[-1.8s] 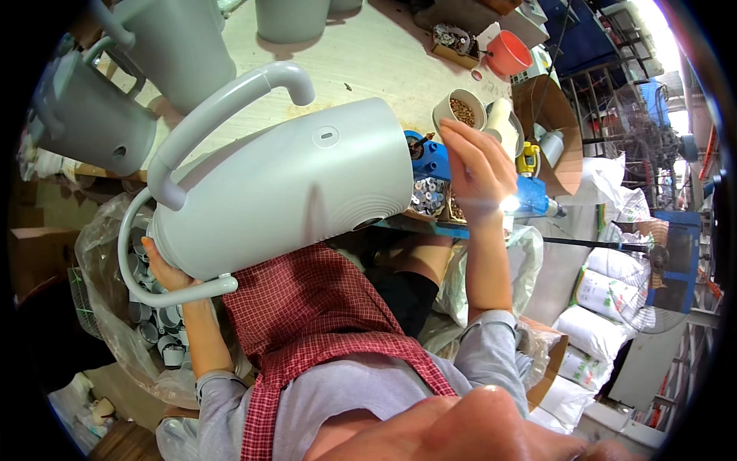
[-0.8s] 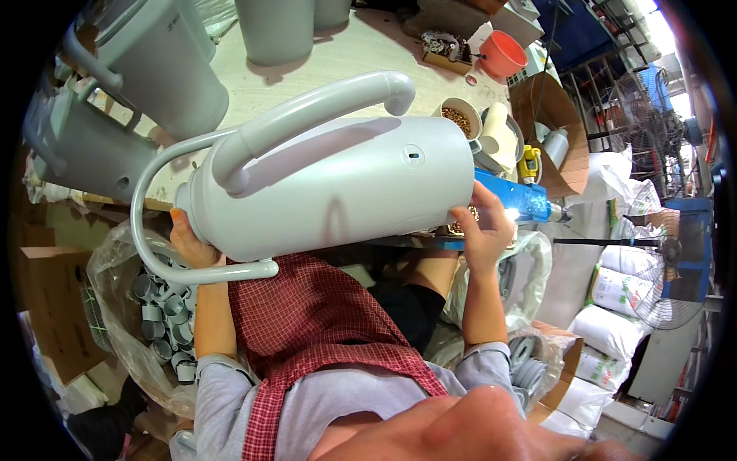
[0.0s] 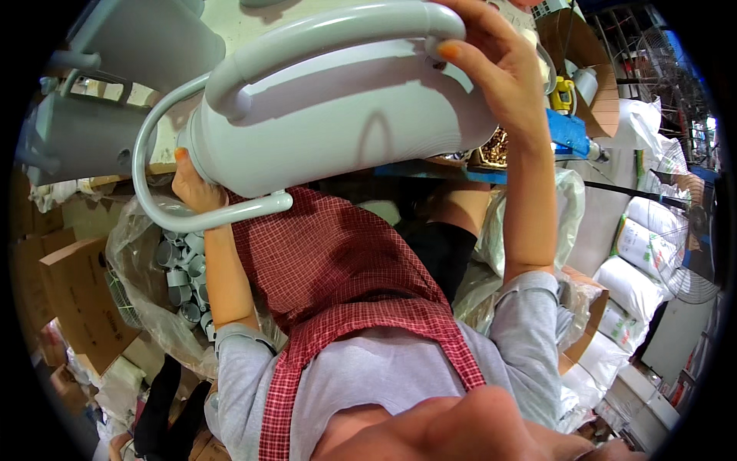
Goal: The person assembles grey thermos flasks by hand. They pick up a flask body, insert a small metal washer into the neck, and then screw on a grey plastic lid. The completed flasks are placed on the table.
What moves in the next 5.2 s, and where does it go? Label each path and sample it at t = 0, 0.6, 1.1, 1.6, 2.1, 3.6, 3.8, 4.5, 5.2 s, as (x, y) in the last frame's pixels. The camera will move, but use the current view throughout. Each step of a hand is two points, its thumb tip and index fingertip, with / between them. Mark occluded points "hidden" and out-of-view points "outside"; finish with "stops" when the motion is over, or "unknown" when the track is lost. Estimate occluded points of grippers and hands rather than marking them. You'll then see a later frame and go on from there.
grey thermos flask body: (340, 121) (333, 124) (295, 109) (254, 91) (223, 199) (246, 234) (235, 210) (95, 198) (87, 138)
round grey plastic lid: hidden hidden hidden hidden (573, 289) (382, 148) (356, 131) (186, 190) (111, 176)
left hand: (176, 156)/(205, 145) (168, 161)/(188, 146) (163, 156)/(188, 145) (131, 175)/(156, 149) (144, 279)/(150, 264) (137, 339)/(136, 309) (141, 316)/(148, 292) unknown
right hand: (434, 52)/(431, 2) (432, 77)/(436, 43) (394, 70)/(396, 37) (557, 276)/(571, 281) (570, 300)/(575, 294) (360, 129)/(354, 46) (405, 203)/(353, 81) (199, 42)/outside (144, 41)/(138, 11)

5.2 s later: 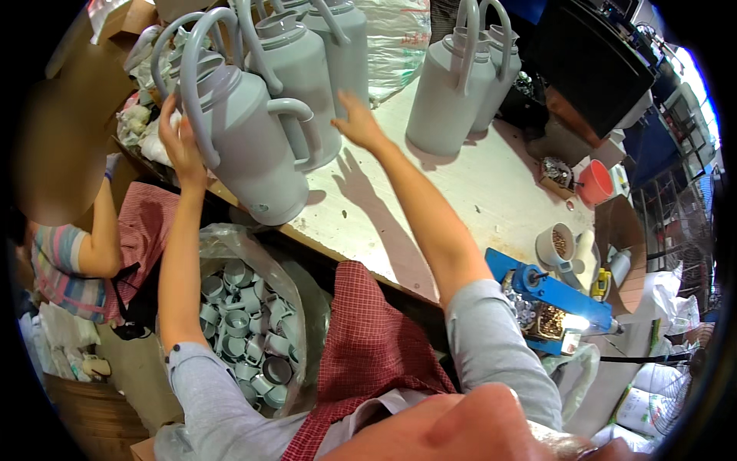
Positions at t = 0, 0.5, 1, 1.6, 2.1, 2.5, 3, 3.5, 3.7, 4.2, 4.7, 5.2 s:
grey thermos flask body: (449, 95) (431, 138) (406, 357) (414, 354) (409, 352) (409, 353) (407, 354) (404, 355) (391, 347) (377, 286) (476, 266) (532, 284)
left hand: (186, 124)/(174, 107) (266, 204)/(228, 196) (366, 277)/(412, 279) (402, 267)/(432, 279) (384, 271)/(413, 276) (382, 272)/(409, 278) (367, 271)/(395, 273) (378, 316)/(352, 307) (331, 285)/(317, 301) (256, 279)/(279, 272) (371, 234)/(385, 237) (487, 289)/(475, 275)
right hand: (336, 114)/(344, 81) (520, 53)/(502, 60) (514, 306)/(515, 297) (556, 312)/(557, 307) (546, 266)/(544, 265) (540, 263)/(542, 267) (541, 277)/(547, 270) (511, 304)/(512, 298) (522, 306)/(525, 302) (552, 272)/(556, 269) (558, 320)/(562, 311) (587, 331)/(591, 321)

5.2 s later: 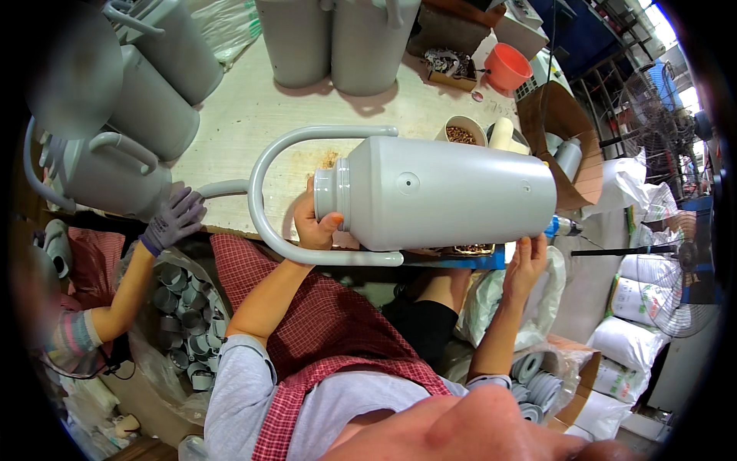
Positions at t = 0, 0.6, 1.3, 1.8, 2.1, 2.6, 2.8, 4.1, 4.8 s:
grey thermos flask body: (443, 194) (430, 198) (438, 202) (434, 204) (422, 204) (406, 202) (404, 203) (407, 193) (230, 326)
grey plastic side handle: hidden hidden hidden (564, 227) (485, 206) (426, 172) (423, 174) (413, 158) (196, 294)
pair of grey plastic handles: (225, 188) (225, 188) (225, 188) (225, 188) (225, 188) (225, 188) (225, 188) (225, 188) (265, 145)
left hand: (337, 220)/(339, 205) (299, 201)/(306, 186) (337, 203)/(341, 193) (338, 202)/(340, 195) (346, 206)/(345, 197) (353, 208)/(342, 193) (354, 208)/(341, 195) (315, 186)/(323, 204) (133, 375)/(139, 342)
right hand: (525, 238)/(529, 225) (504, 236)/(510, 226) (522, 290)/(522, 291) (558, 263)/(573, 235) (483, 234)/(489, 184) (424, 187)/(420, 150) (421, 190)/(419, 155) (390, 186)/(422, 141) (272, 153)/(256, 117)

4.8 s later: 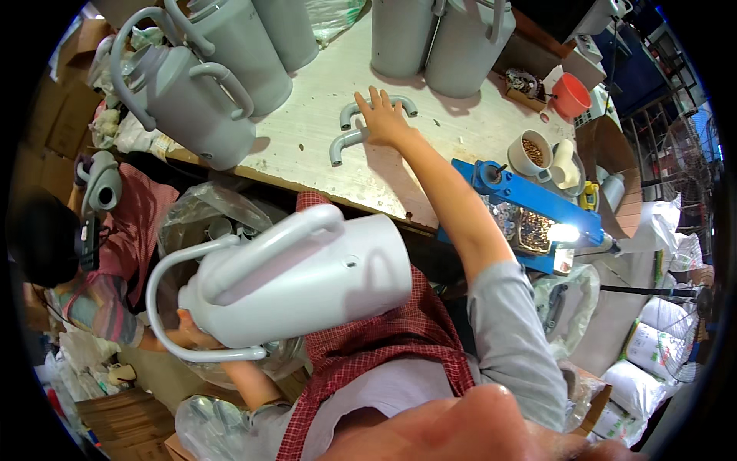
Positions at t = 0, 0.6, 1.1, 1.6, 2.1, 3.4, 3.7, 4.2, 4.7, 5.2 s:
grey thermos flask body: (299, 282) (294, 290) (349, 259) (350, 251) (336, 235) (350, 238) (349, 228) (362, 225) (383, 196) (446, 183)
grey plastic side handle: (271, 244) (205, 214) (314, 182) (315, 172) (299, 137) (291, 152) (288, 137) (317, 138) (338, 104) (421, 117)
pair of grey plastic handles: (368, 121) (443, 265) hidden hidden hidden hidden hidden hidden hidden hidden
left hand: (174, 315)/(189, 283) (196, 261)/(221, 242) (230, 228)/(260, 212) (233, 234)/(259, 217) (235, 213)/(259, 197) (226, 240)/(249, 216) (226, 237)/(249, 216) (232, 228)/(255, 210) (241, 201)/(267, 186) (300, 167)/(327, 168)
right hand: (372, 130)/(364, 94) (452, 301)/(460, 271) (538, 279)/(545, 264) (519, 221)/(518, 214) (530, 223)/(531, 215) (518, 211)/(523, 203) (500, 227)/(504, 223) (519, 170)/(522, 163) (518, 207)/(524, 193) (532, 224)/(535, 220)

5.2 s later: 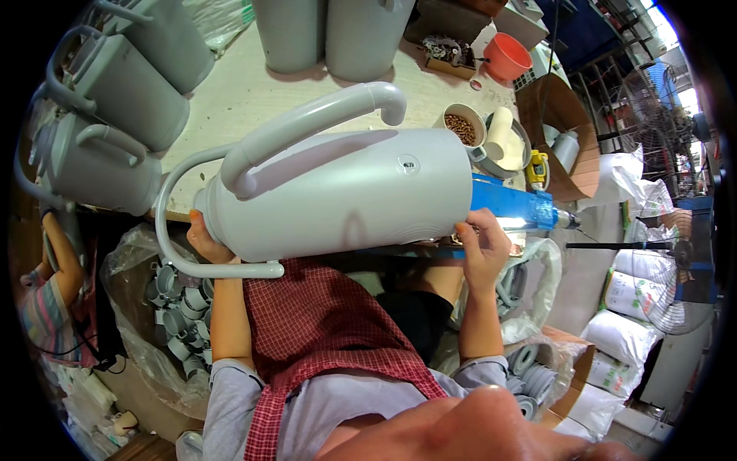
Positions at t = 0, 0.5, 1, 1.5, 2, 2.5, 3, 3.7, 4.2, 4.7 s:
grey thermos flask body: (340, 196) (336, 194) (325, 198) (324, 201) (280, 184) (221, 186) (301, 275) (258, 298) (146, 256) (121, 151)
grey thermos flask body: (290, 32) (290, 32) (290, 32) (290, 32) (290, 32) (290, 32) (290, 32) (290, 32) (290, 32) (223, 37)
round grey plastic lid: hidden hidden hidden hidden hidden hidden (456, 297) (411, 241) (269, 198) (156, 207)
grey plastic side handle: (311, 118) (310, 110) (330, 129) (325, 134) (278, 110) (186, 139) (261, 233) (172, 253) (148, 178) (138, 93)
left hand: (188, 211)/(218, 201) (191, 210)/(218, 228) (189, 204)/(215, 223) (200, 216)/(211, 227) (193, 205)/(205, 206) (134, 223)/(149, 207) (194, 286)/(205, 275) (135, 347)/(150, 329) (49, 321)/(61, 308) (87, 77)/(81, 101)
right hand: (459, 223)/(463, 218) (450, 157)/(473, 105) (409, 160)/(401, 122) (400, 172)/(402, 135) (360, 157)/(368, 123) (471, 402)/(471, 407) (462, 359)/(503, 317) (361, 373)/(382, 312) (226, 146)/(245, 147) outside

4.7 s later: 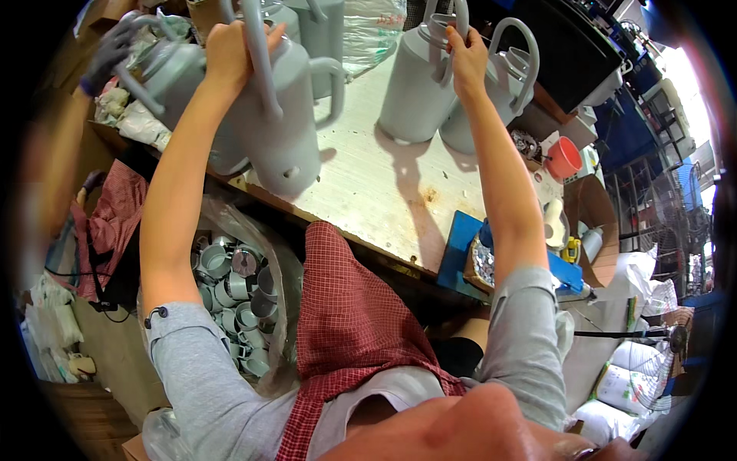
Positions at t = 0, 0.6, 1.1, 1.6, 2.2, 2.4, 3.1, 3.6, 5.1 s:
grey thermos flask body: (420, 83) (397, 321) (395, 315) (387, 313) (394, 313) (391, 310) (394, 309) (387, 307) (362, 242)
left hand: (283, 28)/(255, 44) (369, 234)/(411, 233) (372, 219)/(407, 229) (343, 220)/(379, 227) (356, 218)/(387, 229) (349, 217)/(380, 228) (350, 227)/(366, 245) (360, 255)/(337, 259) (241, 235)/(260, 225)
right hand: (450, 30)/(449, 33) (444, 225)/(442, 204) (518, 275)/(525, 268) (519, 278)/(520, 272) (519, 269)/(521, 263) (511, 227)/(515, 223) (512, 231)/(518, 226) (496, 269)/(497, 263) (512, 227)/(517, 215)

